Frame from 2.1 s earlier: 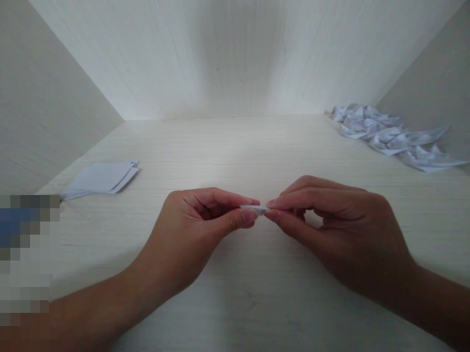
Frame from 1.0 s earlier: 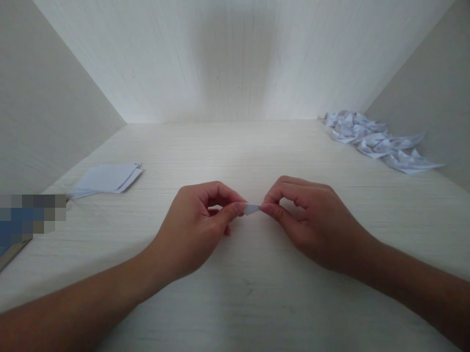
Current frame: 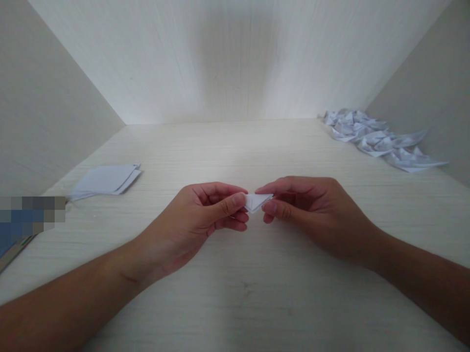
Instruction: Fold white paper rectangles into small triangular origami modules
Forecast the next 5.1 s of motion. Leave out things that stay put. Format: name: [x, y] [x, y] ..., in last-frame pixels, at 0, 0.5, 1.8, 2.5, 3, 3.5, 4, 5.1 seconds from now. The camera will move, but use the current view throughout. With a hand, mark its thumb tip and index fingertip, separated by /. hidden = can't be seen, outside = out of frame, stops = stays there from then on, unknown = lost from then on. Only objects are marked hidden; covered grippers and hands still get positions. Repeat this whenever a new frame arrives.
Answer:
small folded white paper boat: [256, 201] [255, 201] [254, 200] [258, 215] [258, 219] [257, 199] [261, 200] [260, 211]
left hand: [253, 195]/[252, 200] [251, 187]/[251, 201] [248, 189]/[255, 186] [252, 204]/[260, 200] [254, 217]/[265, 207] [245, 199]/[253, 188] [255, 200]/[252, 189] [257, 213]/[251, 196]
right hand: [258, 203]/[253, 197] [256, 211]/[258, 209] [259, 211]/[259, 201] [262, 233]/[261, 215] [265, 228]/[263, 211] [270, 196]/[271, 194] [271, 198]/[275, 192] [270, 218]/[270, 199]

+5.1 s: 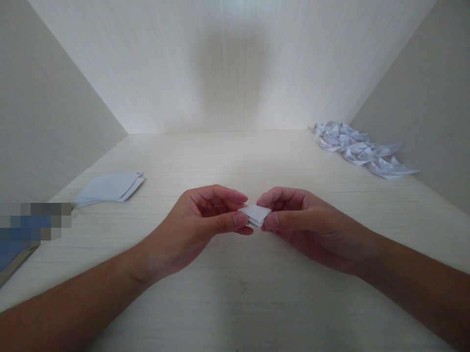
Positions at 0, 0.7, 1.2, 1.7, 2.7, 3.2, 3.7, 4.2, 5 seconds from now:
small folded white paper boat: [255, 215] [254, 215] [254, 216] [252, 215] [250, 222] [252, 220] [250, 222] [247, 223] [247, 219]
left hand: [252, 216]/[247, 202] [250, 220]/[248, 202] [252, 222]/[249, 206] [251, 219]/[248, 200] [252, 225]/[248, 213] [250, 218]/[245, 202] [255, 224]/[244, 207] [260, 223]/[245, 213] [259, 218]/[250, 211]
right hand: [263, 220]/[263, 205] [260, 217]/[259, 207] [259, 211]/[258, 206] [256, 218]/[253, 210] [246, 226]/[250, 218] [250, 220]/[252, 214] [242, 223]/[249, 216] [242, 222]/[243, 219] [247, 215]/[247, 215]

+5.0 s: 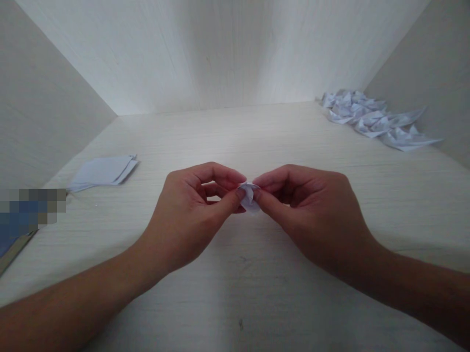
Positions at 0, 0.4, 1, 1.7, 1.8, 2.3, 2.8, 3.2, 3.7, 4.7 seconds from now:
small folded white paper boat: [248, 196] [249, 194] [250, 197] [248, 196] [248, 196] [244, 203] [247, 201] [246, 202] [247, 211] [257, 184]
left hand: [261, 194]/[251, 187] [260, 191]/[246, 185] [261, 196]/[251, 189] [253, 184]/[249, 180] [257, 187]/[250, 183] [253, 193]/[242, 178] [255, 188]/[248, 183] [252, 193]/[242, 186] [255, 203]/[241, 187] [252, 199]/[249, 193]
right hand: [248, 192]/[248, 191] [243, 193]/[241, 191] [249, 197]/[246, 195] [247, 191]/[248, 200] [248, 191]/[247, 201] [251, 198]/[250, 214] [256, 194]/[252, 205] [255, 199]/[249, 202] [252, 201]/[244, 202] [268, 197]/[263, 180]

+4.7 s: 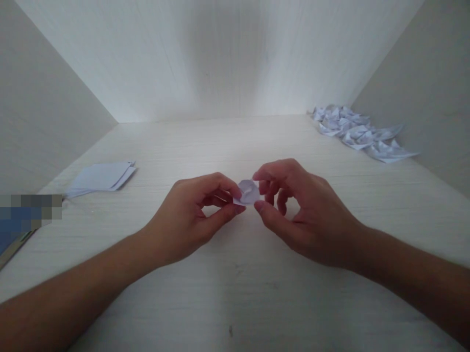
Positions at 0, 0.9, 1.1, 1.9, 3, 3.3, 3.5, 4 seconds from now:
small folded white paper boat: [248, 193] [255, 214] [253, 213] [247, 218] [246, 207] [245, 209] stops
left hand: [244, 206]/[241, 201] [243, 226]/[245, 225] [245, 224]/[245, 228] [233, 217]/[236, 226] [235, 213]/[238, 215] [232, 211]/[234, 218] [228, 211]/[234, 219] [240, 220]/[239, 221]
right hand: [258, 205]/[253, 189] [258, 218]/[249, 223] [256, 222]/[251, 230] [260, 219]/[262, 227] [260, 208]/[258, 215] [262, 209]/[260, 218] [256, 213]/[254, 217] [251, 212]/[248, 216]

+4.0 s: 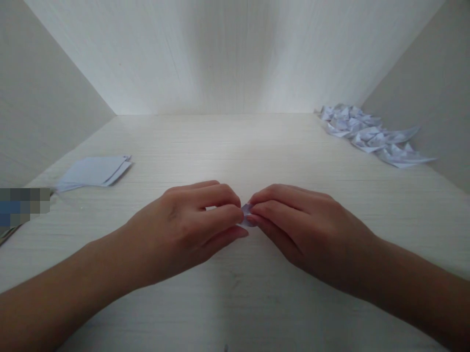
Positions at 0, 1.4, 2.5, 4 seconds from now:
small folded white paper boat: [247, 215] [244, 216] [249, 205] [243, 203]
left hand: [241, 225]/[240, 226] [240, 223]/[236, 230] [238, 211]/[237, 223] [245, 212]/[234, 216]
right hand: [253, 217]/[250, 220] [258, 217]/[256, 225] [265, 211]/[258, 210] [259, 200]/[252, 207]

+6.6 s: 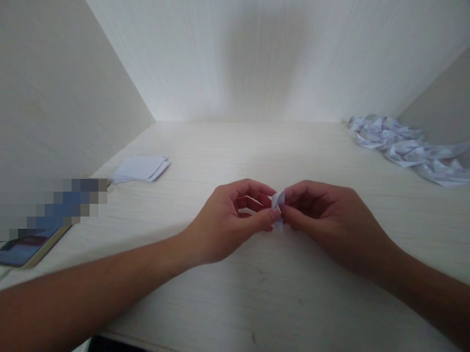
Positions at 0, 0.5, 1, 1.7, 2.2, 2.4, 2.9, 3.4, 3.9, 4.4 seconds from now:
small folded white paper boat: [278, 208] [282, 214] [293, 219] [323, 223] [378, 228] [364, 226] [361, 226] [403, 181] [426, 180] outside
left hand: [290, 213]/[278, 200] [288, 223]/[274, 206] [283, 229]/[277, 205] [283, 228]/[279, 206] [270, 217]/[266, 195] [271, 222]/[266, 197] [284, 198]/[271, 198] [404, 175]/[384, 170] [410, 172]/[393, 164] [317, 194]/[313, 199]
right hand: [271, 210]/[277, 209] [274, 214]/[278, 211] [272, 225]/[282, 214] [274, 220]/[287, 214] [280, 222]/[291, 215] [281, 219]/[298, 214] [294, 191]/[303, 189] [341, 282]/[331, 259] [334, 231]/[329, 230] [345, 163]/[333, 166]

